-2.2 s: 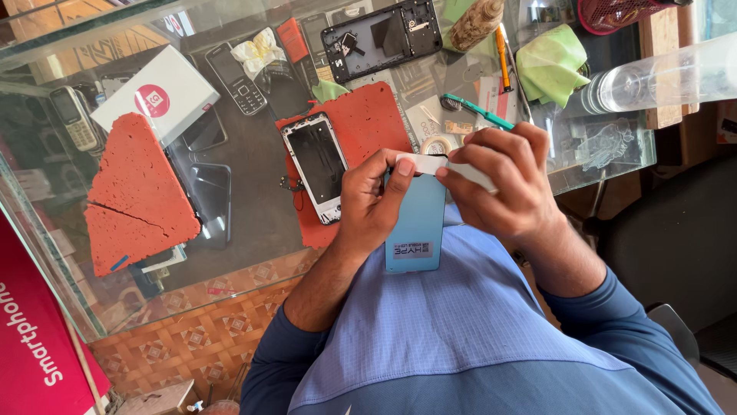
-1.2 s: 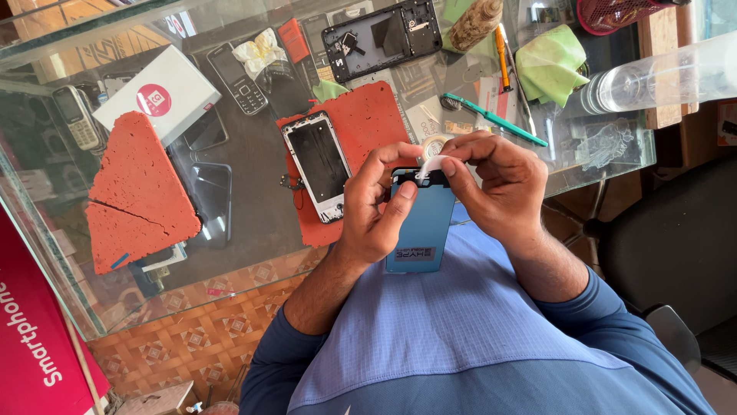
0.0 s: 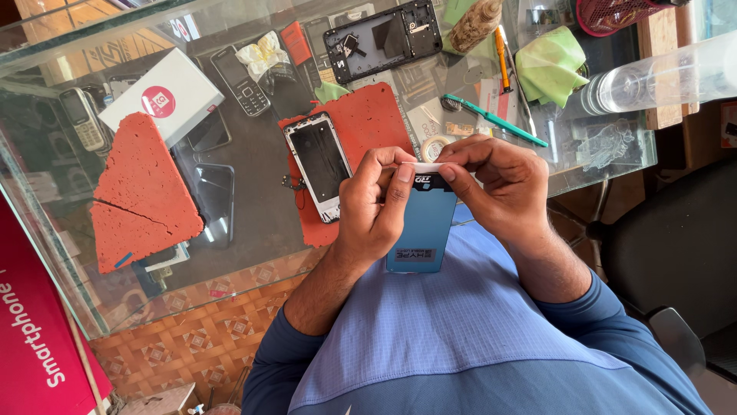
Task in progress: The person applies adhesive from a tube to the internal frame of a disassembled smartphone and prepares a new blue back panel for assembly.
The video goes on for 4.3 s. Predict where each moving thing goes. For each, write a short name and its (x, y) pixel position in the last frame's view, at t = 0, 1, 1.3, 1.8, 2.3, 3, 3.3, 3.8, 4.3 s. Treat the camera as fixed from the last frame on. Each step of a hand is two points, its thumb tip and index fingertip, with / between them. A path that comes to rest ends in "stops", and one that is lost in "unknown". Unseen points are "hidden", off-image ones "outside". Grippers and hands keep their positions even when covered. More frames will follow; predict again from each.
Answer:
small white paper strip: (427, 166) (423, 163) (422, 163) (432, 166) (425, 165) (434, 167) (435, 167) (437, 166) (437, 179)
left hand: (407, 167)/(411, 162) (404, 166)/(409, 160) (407, 168)/(408, 160) (406, 170)/(408, 163) (408, 170)/(405, 160) (409, 171)/(409, 165) (411, 171)/(411, 164) (411, 173)/(410, 165) (412, 184)/(411, 175)
right hand: (447, 169)/(447, 161) (443, 168)/(444, 162) (443, 168)/(444, 162) (463, 181)/(446, 156) (444, 172)/(442, 161) (457, 169)/(454, 160) (458, 167)/(456, 158) (461, 167)/(457, 160) (457, 182)/(458, 169)

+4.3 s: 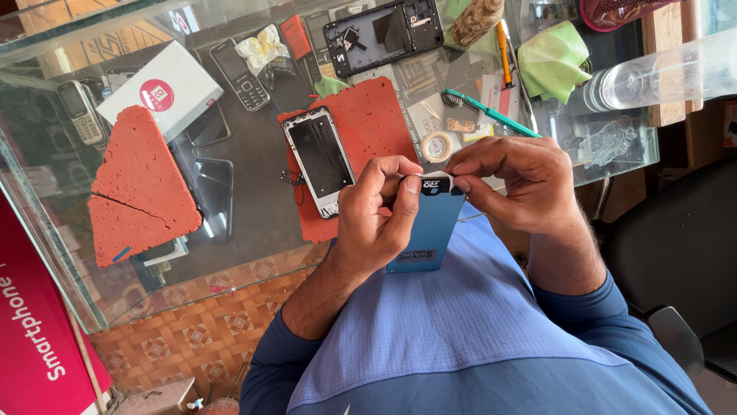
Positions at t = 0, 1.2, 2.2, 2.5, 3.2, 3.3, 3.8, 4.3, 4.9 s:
small white paper strip: (439, 175) (430, 172) (429, 172) (434, 171) (421, 180) stops
left hand: (413, 180)/(413, 171) (406, 177)/(405, 170) (405, 177)/(405, 170) (407, 178)/(406, 171) (399, 183)/(399, 172) stops
right hand: (459, 179)/(461, 166) (456, 174)/(454, 164) (455, 178)/(450, 163) (448, 188)/(445, 157) (445, 187)/(449, 175) stops

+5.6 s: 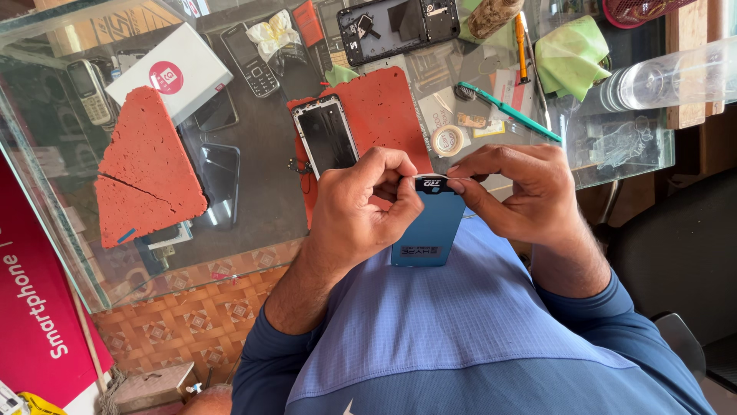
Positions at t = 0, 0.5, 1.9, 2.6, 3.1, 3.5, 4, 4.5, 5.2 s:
blue-backed phone panel: (426, 220) (426, 221) (433, 223) (449, 233) (469, 240) (453, 246) (437, 229) stops
small white paper strip: (432, 175) (431, 174) (461, 197) (499, 187) (496, 152) (494, 148) (468, 169) (436, 172) (433, 168)
left hand: (413, 179)/(408, 169) (413, 176)/(408, 167) (430, 201)/(427, 177) (444, 240)/(448, 217) (449, 255)/(449, 238) (459, 280)/(446, 266) (426, 199)/(427, 160) (431, 191)/(431, 163) (422, 175)/(425, 166)
right hand: (459, 180)/(461, 173) (457, 172)/(461, 166) (473, 174)/(485, 172) (517, 170)/(525, 173) (509, 147)/(527, 158) (507, 146)/(523, 161) (481, 165)/(502, 171) (456, 165)/(473, 164) (454, 170)/(469, 169)

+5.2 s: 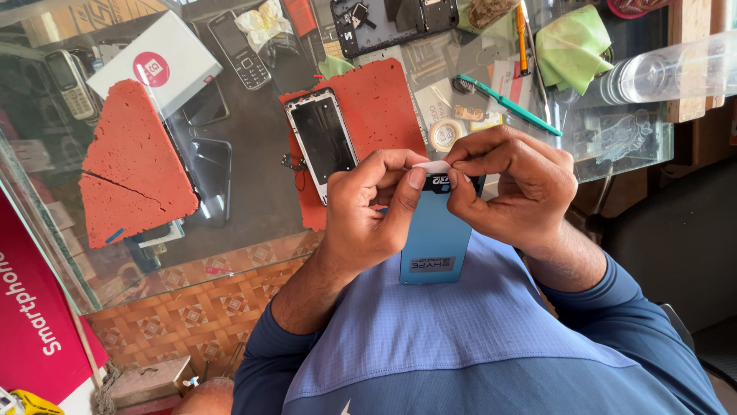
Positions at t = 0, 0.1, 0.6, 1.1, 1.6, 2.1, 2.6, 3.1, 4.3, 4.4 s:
blue-backed phone panel: (439, 228) (438, 228) (436, 234) (435, 238) (418, 206) (417, 212) (421, 213) stops
small white paper strip: (432, 166) (432, 166) (428, 168) (426, 168) (402, 146) (398, 150) (406, 151) (409, 150) (411, 157) (411, 157)
left hand: (421, 174)/(424, 164) (422, 174)/(426, 165) (416, 175)/(424, 165) (412, 172)/(416, 169) (390, 151)/(396, 149) (384, 157)/(392, 151) (390, 155)/(392, 150) (394, 158)/(398, 151) stops
right hand: (453, 168)/(469, 168) (456, 171)/(468, 166) (455, 181)/(459, 171) (448, 176)/(458, 172) (422, 153)/(422, 146) (417, 154)/(423, 150) (420, 154)/(425, 150) (425, 157)/(428, 149) (433, 162)/(434, 160) (434, 162)/(435, 160)

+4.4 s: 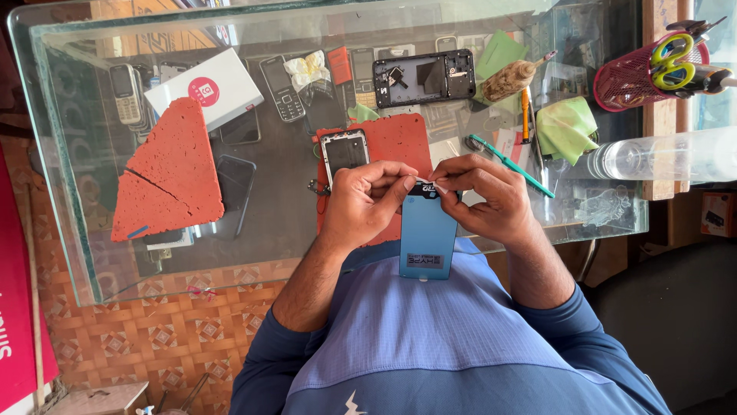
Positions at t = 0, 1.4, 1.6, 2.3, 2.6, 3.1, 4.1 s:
right hand: (443, 186)/(445, 183) (450, 185)/(446, 173) (453, 187)/(447, 177) (459, 179)/(456, 173) (459, 179)/(457, 173) (460, 189)/(452, 176) (455, 185)/(451, 176)

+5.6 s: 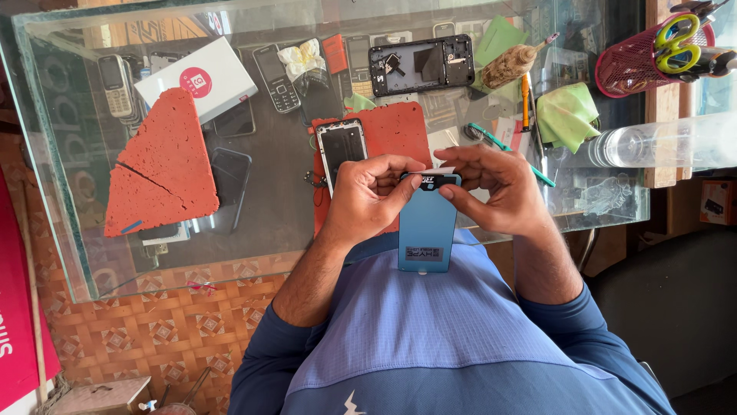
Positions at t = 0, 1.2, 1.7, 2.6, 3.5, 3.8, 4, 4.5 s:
blue-backed phone panel: (428, 222) (427, 225) (427, 226) (425, 225) (434, 212) (434, 215) (434, 213) (447, 208)
small white paper strip: (435, 171) (426, 184) (421, 184) (429, 185) (429, 212) hidden hidden hidden
left hand: (419, 180)/(423, 169) (417, 179)/(420, 172) (408, 178)/(418, 171) (419, 198)/(418, 174) (426, 216)/(434, 199) (429, 216)/(434, 198) (428, 217)/(436, 200) (440, 216)/(439, 198)
right hand: (446, 189)/(444, 153) (443, 192)/(436, 186) (444, 192)/(438, 188) (451, 207)/(447, 203) (443, 207)/(448, 197) (437, 212)/(452, 198) (432, 210)/(451, 200) (468, 228)/(456, 186)

